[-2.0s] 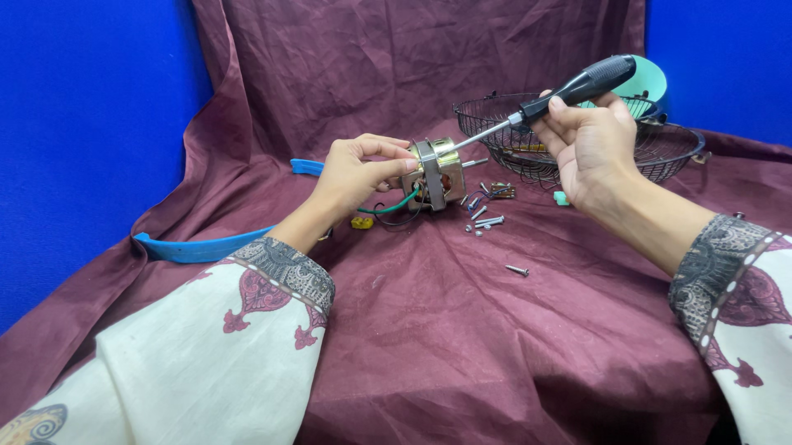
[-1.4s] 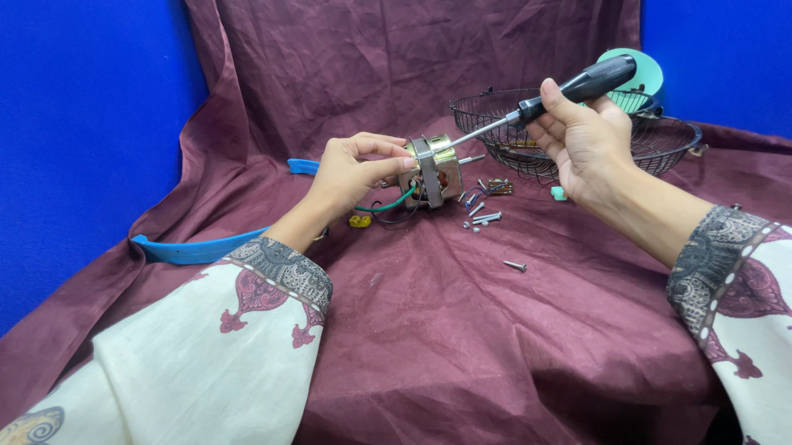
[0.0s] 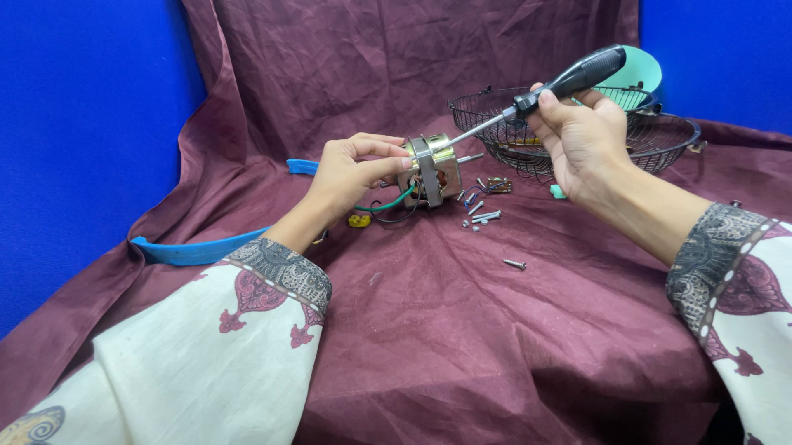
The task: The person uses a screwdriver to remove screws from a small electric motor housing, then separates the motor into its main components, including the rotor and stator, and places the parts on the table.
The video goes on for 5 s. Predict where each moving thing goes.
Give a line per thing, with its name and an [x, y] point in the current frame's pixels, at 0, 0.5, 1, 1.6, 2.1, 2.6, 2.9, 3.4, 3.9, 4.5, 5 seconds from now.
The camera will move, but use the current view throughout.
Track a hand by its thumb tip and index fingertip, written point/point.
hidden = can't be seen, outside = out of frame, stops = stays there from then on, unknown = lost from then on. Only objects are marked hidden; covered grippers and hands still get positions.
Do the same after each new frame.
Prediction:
right hand: [546, 92]/[557, 83] [549, 85]/[555, 83] [547, 88]/[549, 82] [547, 82]/[554, 87] [549, 84]/[560, 85] [551, 84]/[560, 87] [555, 81]/[559, 82] [556, 77]/[563, 83] [553, 77]/[561, 86] [553, 90]/[561, 88] [558, 76]/[569, 81]

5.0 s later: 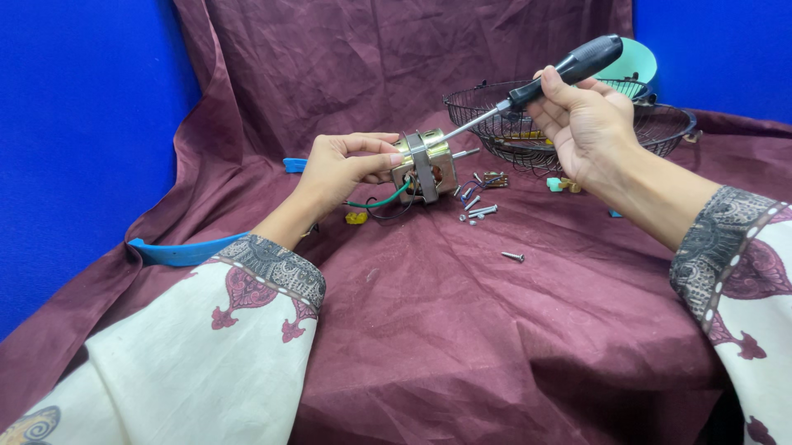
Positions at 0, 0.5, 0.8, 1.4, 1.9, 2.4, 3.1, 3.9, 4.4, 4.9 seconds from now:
black-handled screwdriver: [526, 94] [526, 95] [524, 99] [533, 101] [568, 96] [567, 105] [578, 99] [539, 164] [544, 199] [543, 207]
brass-colored front motor cover: [441, 161] [440, 157] [440, 166] [442, 164] [449, 173] [451, 173] [445, 166] [440, 160] [439, 162] [441, 154]
brass-colored rear motor cover: [403, 169] [400, 161] [398, 155] [399, 154] hidden hidden [400, 149] [399, 161] stops
left hand: [392, 158]/[395, 155] [452, 196]/[454, 185] [430, 153]/[436, 136] [425, 151]/[422, 138] [450, 151]/[446, 148] [458, 145]/[450, 144] [500, 199]/[496, 181] [428, 196]/[403, 147] [430, 201]/[404, 149] [430, 200]/[412, 136]
right hand: [550, 70]/[561, 75] [549, 70]/[560, 75] [551, 81]/[564, 80] [564, 81]/[576, 80] [609, 72]/[623, 73] [601, 75]/[620, 78] [582, 49]/[578, 42] [503, 170]/[526, 131] [490, 189]/[516, 161] [444, 205]/[431, 119]

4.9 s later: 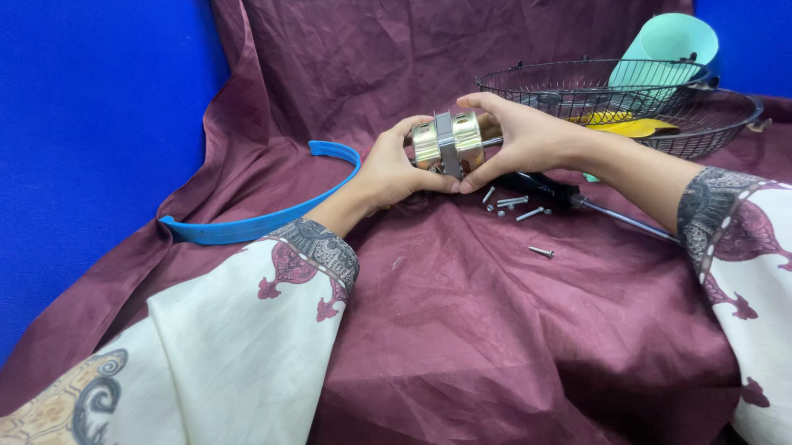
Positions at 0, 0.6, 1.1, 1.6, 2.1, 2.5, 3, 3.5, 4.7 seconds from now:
stator with copper windings and wires: [447, 146] [457, 125] [431, 106] [379, 79] [417, 88] [460, 88] [506, 73] [522, 70] [413, 195]
brass-colored front motor cover: [468, 141] [483, 127] [497, 99] [478, 122] [480, 183] stops
brass-colored rear motor cover: [426, 146] [431, 130] [406, 115] [361, 100] [393, 108] [439, 115] [408, 108] [359, 134] [390, 121]
silver rotor with shaft: hidden hidden [451, 109] [395, 73] [435, 82] [480, 89] [426, 113] [370, 126] [408, 122]
left hand: [455, 188]/[439, 122] [458, 164]/[449, 73] [434, 144]/[419, 57] [411, 120]/[349, 43] [442, 133]/[387, 46] [476, 142]/[437, 41] [460, 159]/[409, 51] [355, 109]/[347, 102] [393, 98]/[392, 74]
right hand: [470, 193]/[459, 104] [470, 178]/[459, 80] [488, 151]/[489, 47] [475, 178]/[482, 85] [467, 183]/[464, 136] [445, 103]/[449, 88] [506, 47]/[487, 61] [528, 41]/[518, 56] [441, 139]/[441, 121]

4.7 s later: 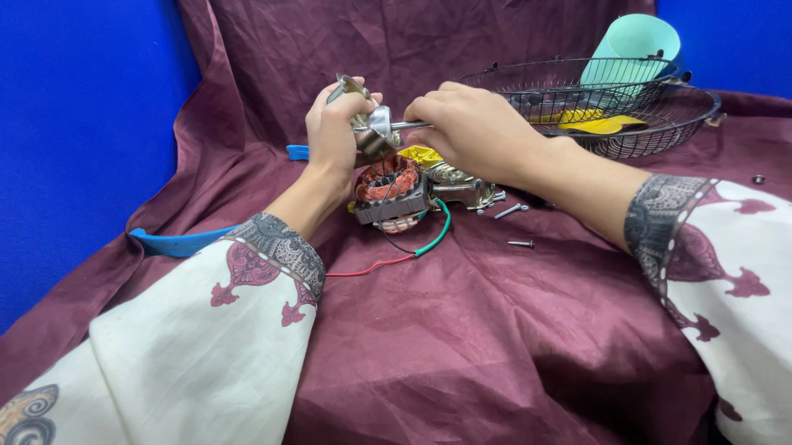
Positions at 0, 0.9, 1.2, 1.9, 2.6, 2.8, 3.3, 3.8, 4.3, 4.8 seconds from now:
brass-colored rear motor cover: [363, 124] [381, 145] [390, 157] [389, 165] [389, 165] [389, 165] hidden hidden hidden hidden
silver rotor with shaft: [380, 124] [454, 67] [429, 104] [456, 104] [425, 97] [430, 95] [427, 102] [425, 106] [401, 108] [405, 101]
left hand: [364, 101]/[363, 77] [388, 146]/[376, 145] [388, 156]/[370, 150] [431, 107]/[436, 96] [406, 84]/[407, 74] [412, 77]/[414, 69] [451, 96]/[454, 95] [451, 94]/[455, 98] [391, 22]/[426, 38] [391, 54]/[397, 69]
right hand: [412, 140]/[412, 122] [474, 84]/[464, 97] [446, 109]/[434, 109] [445, 115]/[456, 111] [425, 122]/[445, 100] [427, 119]/[440, 88] [435, 127]/[444, 126] [426, 133]/[446, 130] [417, 85]/[421, 137] [417, 119]/[423, 130]

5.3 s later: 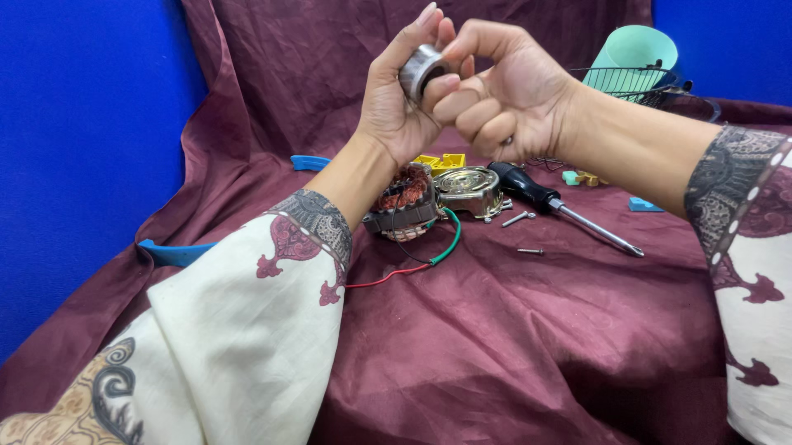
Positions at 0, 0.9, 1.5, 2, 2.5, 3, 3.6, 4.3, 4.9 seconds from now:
silver rotor with shaft: [423, 74] [433, 79] [463, 69] [452, 96] [479, 114] [493, 144] [468, 138] [465, 119] [471, 122]
left hand: [421, 12]/[439, 17] [435, 26]/[454, 16] [454, 36]/[469, 81] [478, 118]/[452, 80] [482, 115]/[446, 114] [481, 156]/[465, 137] [446, 126]/[445, 129] [415, 123]/[430, 86] [393, 52]/[432, 31]
right hand: [452, 57]/[472, 77] [431, 128]/[457, 109] [441, 114]/[440, 124] [454, 44]/[463, 90] [467, 81]/[468, 116] [463, 102]/[482, 157] [472, 174]/[467, 178] [456, 160]/[470, 147] [457, 81]/[445, 137]

